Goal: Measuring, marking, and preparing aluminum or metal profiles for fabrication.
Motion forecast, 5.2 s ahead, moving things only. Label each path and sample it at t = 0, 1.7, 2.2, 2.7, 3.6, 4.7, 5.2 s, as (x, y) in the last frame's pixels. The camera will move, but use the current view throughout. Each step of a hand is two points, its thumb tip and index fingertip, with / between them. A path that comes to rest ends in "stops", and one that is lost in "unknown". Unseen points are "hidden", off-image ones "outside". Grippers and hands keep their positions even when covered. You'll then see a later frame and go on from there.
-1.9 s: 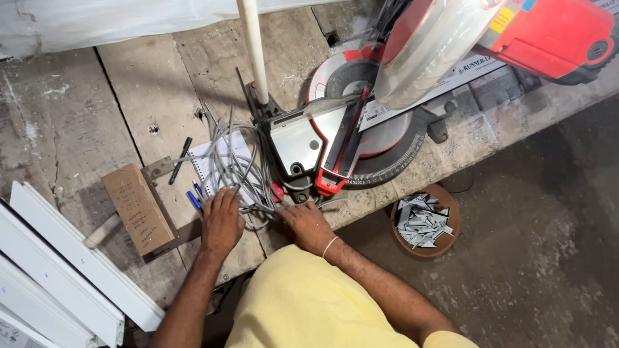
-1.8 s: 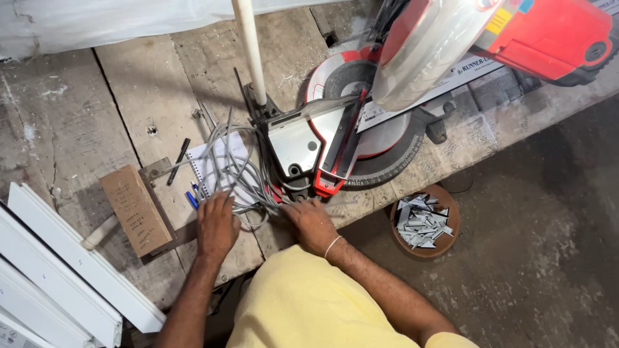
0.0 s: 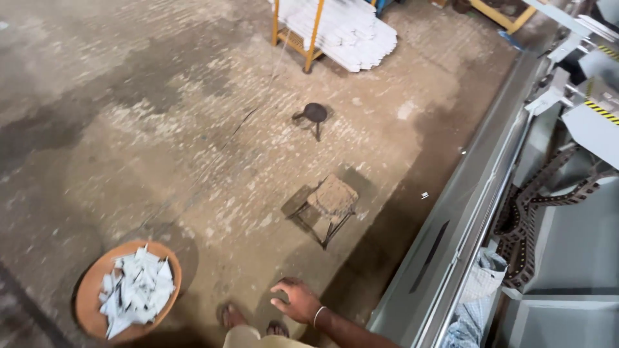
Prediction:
pink-handled scissors: hidden outside (423, 55) (421, 121) (295, 136) outside hidden

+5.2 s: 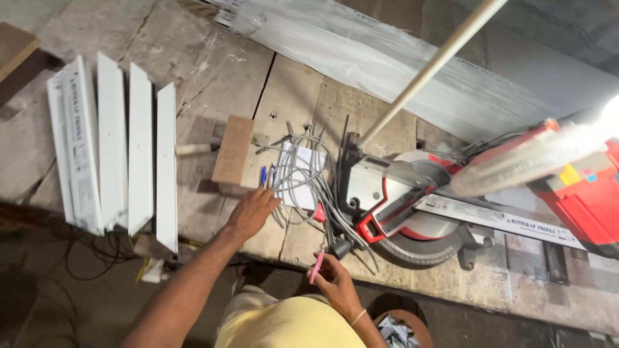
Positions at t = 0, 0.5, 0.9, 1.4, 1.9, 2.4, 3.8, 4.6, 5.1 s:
pink-handled scissors: (320, 257) (305, 202) (290, 149) (293, 133) (299, 137) (299, 135) (341, 183) (333, 186) (334, 184)
grey rubber gasket strip: hidden (289, 180) (297, 129) (307, 122) (311, 121) (308, 129) (309, 168) (300, 180) (296, 178)
left hand: (268, 207)/(276, 199) (267, 205)/(272, 203) (280, 138)/(282, 138) (287, 132)/(285, 136) (294, 131)/(291, 136) (290, 143)/(291, 149) (296, 187)/(299, 188) (258, 203)/(267, 202) (258, 207)/(257, 198)
right hand: (313, 274)/(315, 257) (299, 227)/(303, 212) (284, 186)/(286, 172) (282, 174)/(292, 155) (289, 171)/(292, 168) (286, 172)/(299, 151) (322, 203)/(331, 199) (316, 207)/(327, 202) (316, 204)/(327, 200)

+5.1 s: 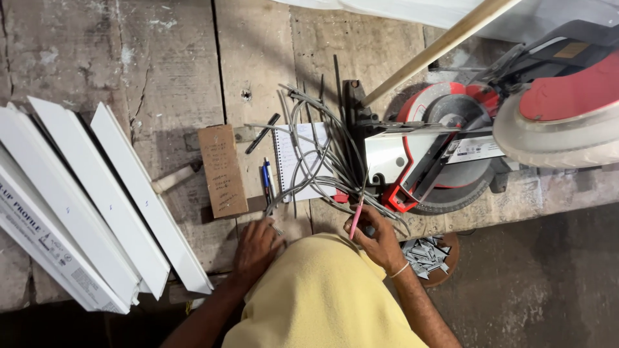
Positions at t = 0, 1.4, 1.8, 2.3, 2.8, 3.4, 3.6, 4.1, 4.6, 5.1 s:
pink-handled scissors: (359, 209) (332, 207) (337, 209) (333, 208) (334, 208) (340, 201) (337, 175) (328, 179) (342, 215) (324, 228)
grey rubber gasket strip: (300, 186) (300, 180) (283, 232) (184, 205) (154, 192) (222, 227) stops
grey rubber gasket strip: hidden hidden hidden (300, 155) (300, 155) (298, 161) (301, 180) (310, 157) (318, 215) (340, 208)
left hand: (282, 242)/(275, 233) (299, 184)/(289, 175) (259, 190)/(258, 192) (177, 180)/(164, 179) (154, 197)/(161, 201) (223, 178)/(219, 175) (317, 229)/(322, 218) (318, 213)/(316, 195) (285, 201)/(300, 188) (309, 218)/(309, 216)
right hand: (346, 229)/(351, 210) (323, 222)/(325, 207) (330, 222)/(332, 209) (326, 224)/(329, 209) (329, 224)/(331, 208) (327, 214)/(327, 200) (330, 189)/(321, 186) (323, 192)/(310, 190) (334, 241)/(335, 214) (327, 258)/(328, 220)

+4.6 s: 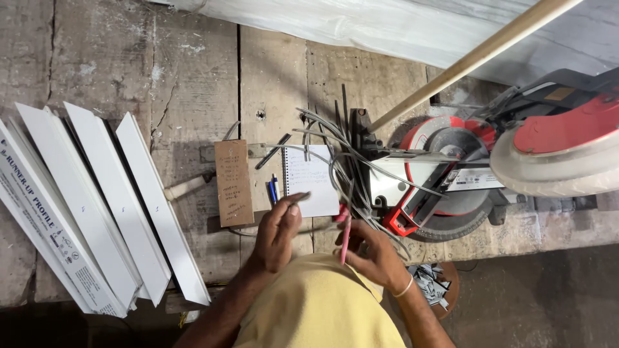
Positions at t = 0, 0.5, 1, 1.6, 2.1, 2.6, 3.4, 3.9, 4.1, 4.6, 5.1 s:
pink-handled scissors: (347, 228) (329, 239) (326, 239) (367, 222) (350, 223) (364, 236) (385, 218) (397, 223) (380, 200) (346, 211) (351, 216)
grey rubber gasket strip: (324, 228) (346, 223) (365, 196) (165, 251) (204, 216) stops
grey rubber gasket strip: hidden hidden hidden hidden hidden (374, 170) (360, 195) (339, 161) (339, 209) (337, 183) (331, 177)
left hand: (294, 209)/(309, 199) (316, 226)/(316, 225) (313, 226)/(314, 225) (125, 168)/(120, 174) (187, 111)/(174, 106) (355, 166)/(355, 158) (320, 213)/(321, 205) (295, 209)/(291, 210) (299, 256)/(290, 254) (327, 221)/(321, 199) (307, 200)/(314, 190)
right hand: (338, 252)/(340, 228) (331, 267)/(333, 232) (329, 262)/(330, 231) (351, 244)/(354, 217) (335, 247)/(342, 218) (348, 256)/(355, 233) (377, 228)/(366, 205) (375, 225)/(383, 210) (368, 208)/(363, 189) (325, 240)/(321, 209) (329, 242)/(331, 205)

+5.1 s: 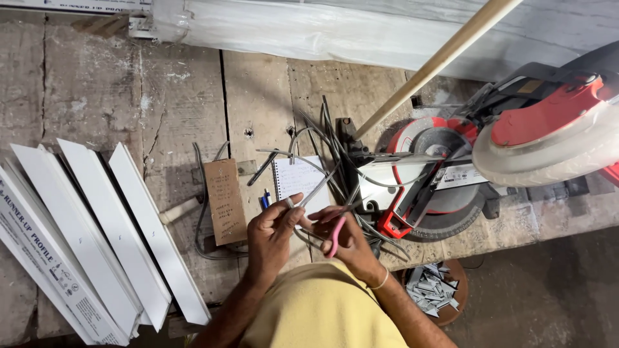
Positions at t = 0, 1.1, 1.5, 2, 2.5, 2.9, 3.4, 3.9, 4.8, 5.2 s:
pink-handled scissors: (340, 222) (325, 243) (359, 225) (358, 225) (367, 238) (343, 237) (327, 237) (360, 233) (388, 249) (381, 225)
grey rubber gasket strip: (319, 186) (316, 192) (263, 267) (201, 242) hidden hidden hidden hidden hidden hidden
grey rubber gasket strip: hidden hidden (300, 205) (300, 205) (303, 221) (333, 207) (324, 218) (215, 277) (176, 204) (176, 204)
grey rubber gasket strip: hidden hidden hidden hidden (381, 184) (381, 184) (381, 184) (381, 184) (369, 168) (320, 189)
left hand: (295, 211)/(302, 200) (309, 241)/(306, 235) (205, 247)/(208, 253) (206, 136)/(194, 128) (331, 174)/(323, 164) (325, 205)/(326, 201) (317, 227)/(315, 226) (196, 224)/(192, 227) (385, 189)/(386, 185) (330, 234)/(331, 223)
right hand: (321, 250)/(321, 213) (324, 265)/(327, 236) (344, 248)/(347, 222) (343, 248)/(349, 223) (351, 256)/(359, 233) (335, 262)/(339, 229) (326, 262)/(331, 231) (347, 253)/(354, 230) (368, 263)/(379, 241) (361, 234)/(370, 207)

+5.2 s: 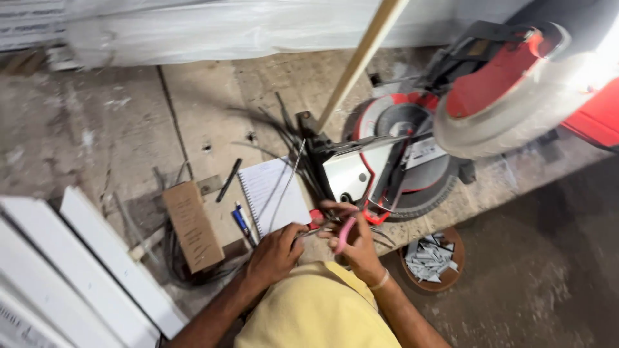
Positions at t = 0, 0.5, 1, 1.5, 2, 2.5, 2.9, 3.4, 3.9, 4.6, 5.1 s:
pink-handled scissors: (349, 224) (297, 217) (274, 247) (276, 246) (317, 228) (334, 231) (359, 241) (365, 218) (315, 216) (305, 252) (308, 243)
grey rubber gasket strip: (282, 198) (277, 262) (287, 213) (265, 207) (130, 346) hidden hidden hidden hidden hidden hidden
grey rubber gasket strip: hidden hidden hidden hidden (289, 169) (289, 169) (298, 178) (326, 215) (294, 217) (300, 194) (286, 204)
left hand: (303, 240)/(302, 229) (262, 237)/(266, 230) (252, 239)/(250, 234) (257, 248)/(253, 242) (142, 266)/(151, 266) (232, 150)/(229, 143) (309, 198)/(311, 198) (292, 235)/(296, 229) (283, 241)/(286, 218) (286, 248)/(288, 239) (279, 251)/(280, 247)
right hand: (330, 238)/(337, 206) (284, 244)/(284, 214) (276, 277)/(274, 247) (277, 271)/(278, 246) (311, 254)/(308, 233) (323, 253)/(325, 232) (342, 259)/(348, 241) (344, 233)/(351, 204) (299, 237)/(303, 215) (302, 283)/(301, 238) (303, 267)/(303, 242)

